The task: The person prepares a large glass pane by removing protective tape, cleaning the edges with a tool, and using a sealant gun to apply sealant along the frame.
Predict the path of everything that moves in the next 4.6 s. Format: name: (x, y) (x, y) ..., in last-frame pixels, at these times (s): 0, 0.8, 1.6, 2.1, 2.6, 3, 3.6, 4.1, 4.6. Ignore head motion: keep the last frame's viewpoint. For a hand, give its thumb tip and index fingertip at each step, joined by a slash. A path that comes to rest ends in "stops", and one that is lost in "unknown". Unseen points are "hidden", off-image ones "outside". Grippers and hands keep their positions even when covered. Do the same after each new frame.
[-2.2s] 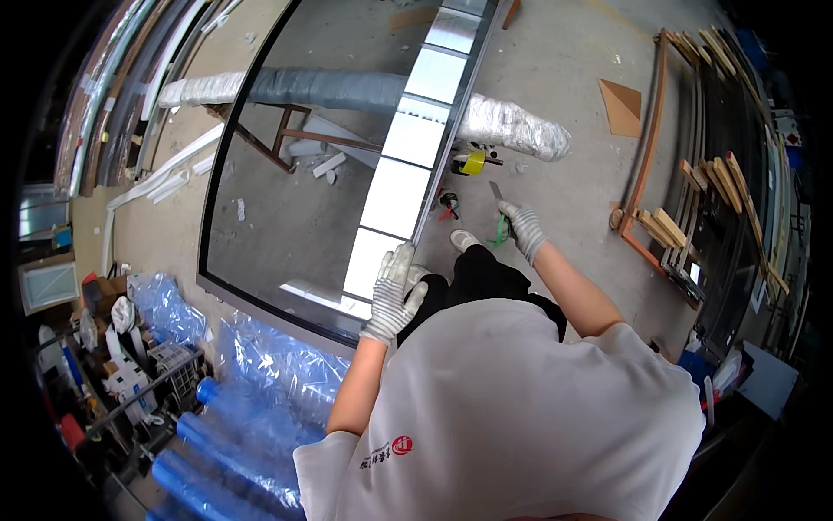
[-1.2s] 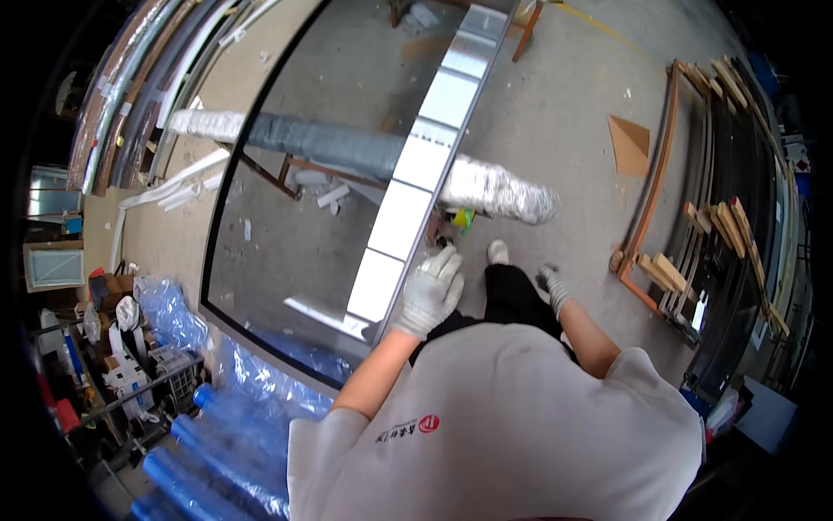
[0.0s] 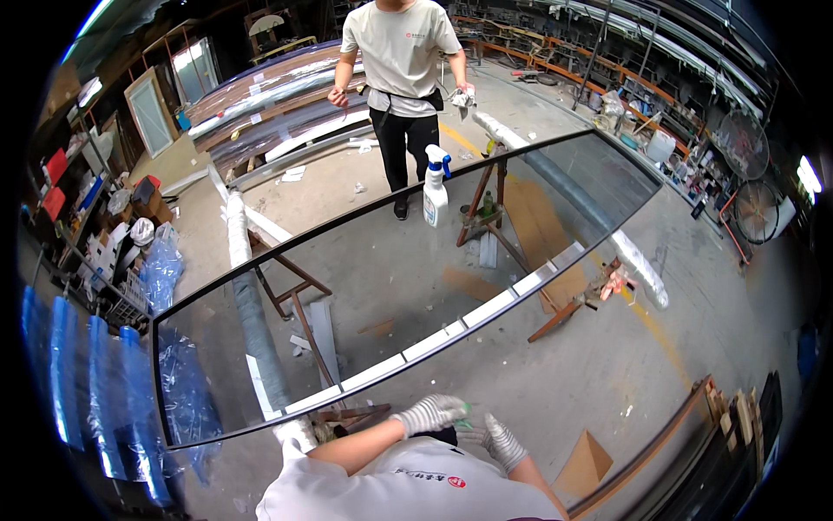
metal scraper blade with green cord: (472, 427) (510, 265) (529, 244) (525, 252) (519, 264) (518, 267) (429, 203) (403, 202) (400, 207)
left hand: (464, 411)/(465, 414) (453, 405)/(447, 412) (463, 393)/(458, 395) (492, 368)/(492, 370) (481, 353)/(482, 354) (515, 326)/(514, 328) (527, 360)/(529, 364) (519, 396)/(520, 399) (514, 400)/(515, 403)
right hand: (488, 413)/(470, 416) (530, 259)/(532, 263) (532, 256)/(533, 261) (532, 261)/(532, 250) (524, 264)/(527, 264) (526, 256)/(520, 261) (435, 206)/(430, 206) (412, 202)/(409, 203) (407, 205)/(404, 207)

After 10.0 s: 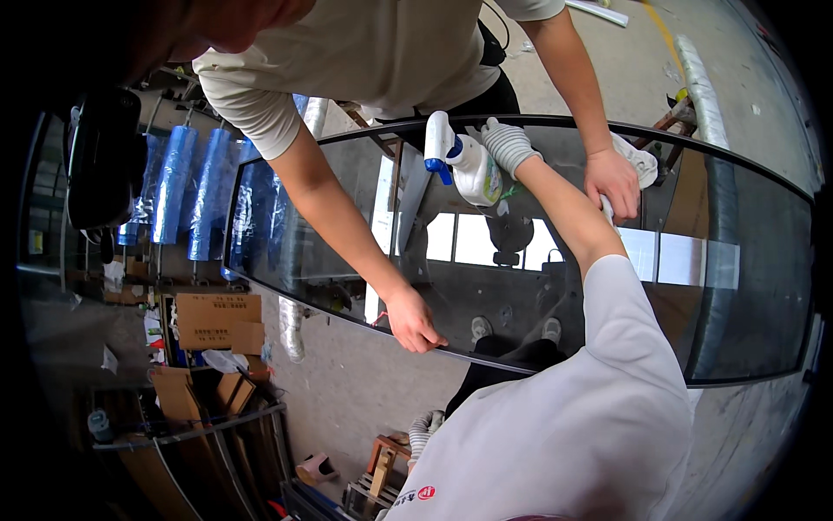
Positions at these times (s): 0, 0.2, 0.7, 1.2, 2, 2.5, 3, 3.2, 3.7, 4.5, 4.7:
metal scraper blade with green cord: (476, 132) (499, 130) (533, 342) (559, 369) (547, 373) (525, 424) (611, 400) (687, 369) (700, 357) (602, 360) (569, 351)
left hand: (439, 414)/(441, 417) (437, 411)/(440, 413) (472, 386)/(472, 375) (504, 404)/(499, 404) (344, 360)/(363, 357) (476, 385)/(483, 377) (543, 384)/(551, 362) (576, 396)/(583, 375) (660, 408)/(670, 397) (533, 430)/(538, 423) (479, 433)/(485, 428)
right hand: (488, 126)/(496, 127) (501, 131)/(509, 128) (545, 346)/(543, 341) (567, 369)/(571, 365) (541, 379)/(546, 375) (517, 433)/(526, 431) (604, 412)/(606, 411) (684, 380)/(686, 377) (700, 366)/(699, 369) (604, 369)/(608, 369) (573, 363)/(575, 361)

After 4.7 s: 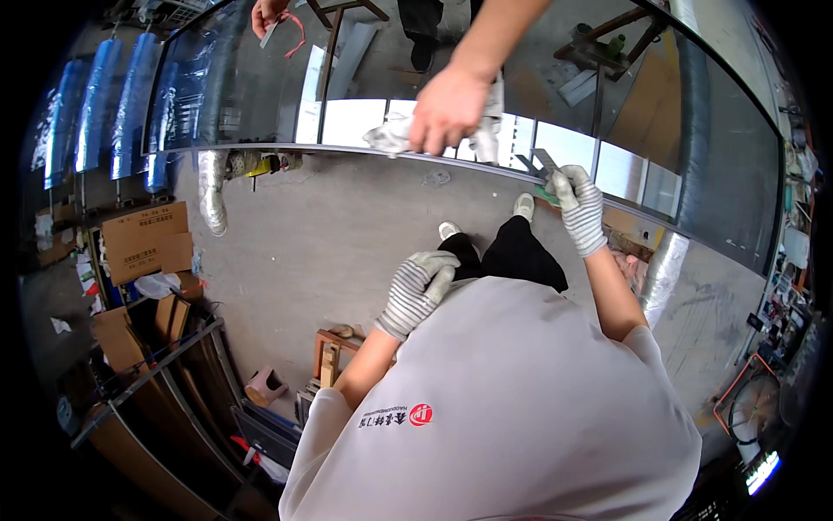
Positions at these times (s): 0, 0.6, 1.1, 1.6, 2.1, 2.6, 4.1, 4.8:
metal scraper blade with green cord: (548, 164) (464, 172) (451, 161) (434, 156) (467, 133) (432, 162) (434, 165) (381, 165)
left hand: (449, 272)/(456, 266) (385, 246)/(389, 240) (372, 208)/(376, 208) (364, 206)/(370, 205) (374, 172)/(372, 150) (374, 166)/(374, 157) (342, 170)/(338, 143) (322, 162)/(315, 136)
right hand: (555, 176)/(554, 179) (481, 176)/(482, 171) (474, 166)/(458, 155) (458, 152)/(436, 146) (485, 135)/(467, 127) (452, 160)/(447, 157) (445, 162)/(440, 158) (394, 163)/(397, 162)

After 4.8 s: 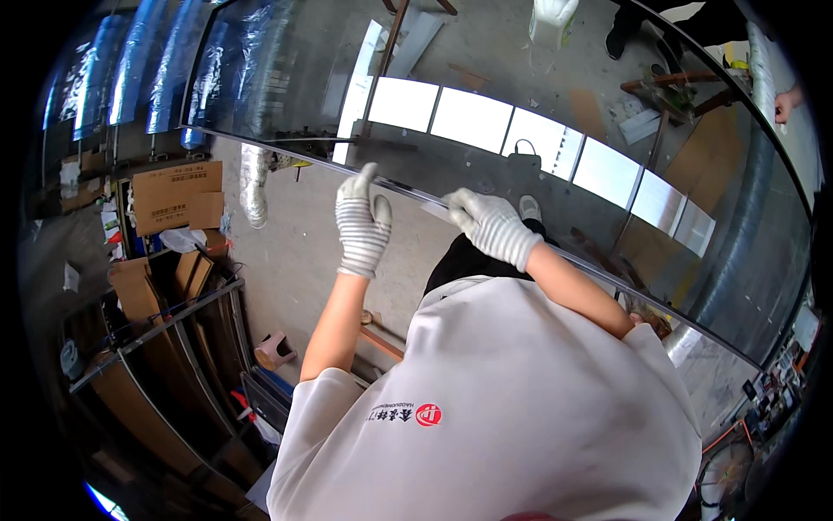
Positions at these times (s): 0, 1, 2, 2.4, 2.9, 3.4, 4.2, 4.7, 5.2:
metal scraper blade with green cord: (441, 211) (579, 228) (569, 210) (550, 194) (495, 204) (574, 239) (478, 191) (651, 257) (589, 258)
left hand: (381, 198)/(378, 171) (461, 201)/(436, 151) (510, 220)/(484, 167) (419, 191)/(414, 183) (389, 188)/(382, 175) (385, 184)/(389, 169) (350, 179)/(349, 164) (495, 266)/(520, 243) (474, 246)/(493, 231)
right hand: (456, 213)/(457, 209) (590, 209)/(579, 233) (573, 215)/(570, 230) (551, 200)/(549, 218) (491, 212)/(495, 223) (578, 251)/(580, 256) (490, 197)/(489, 188) (658, 259)/(654, 257) (593, 266)/(595, 259)

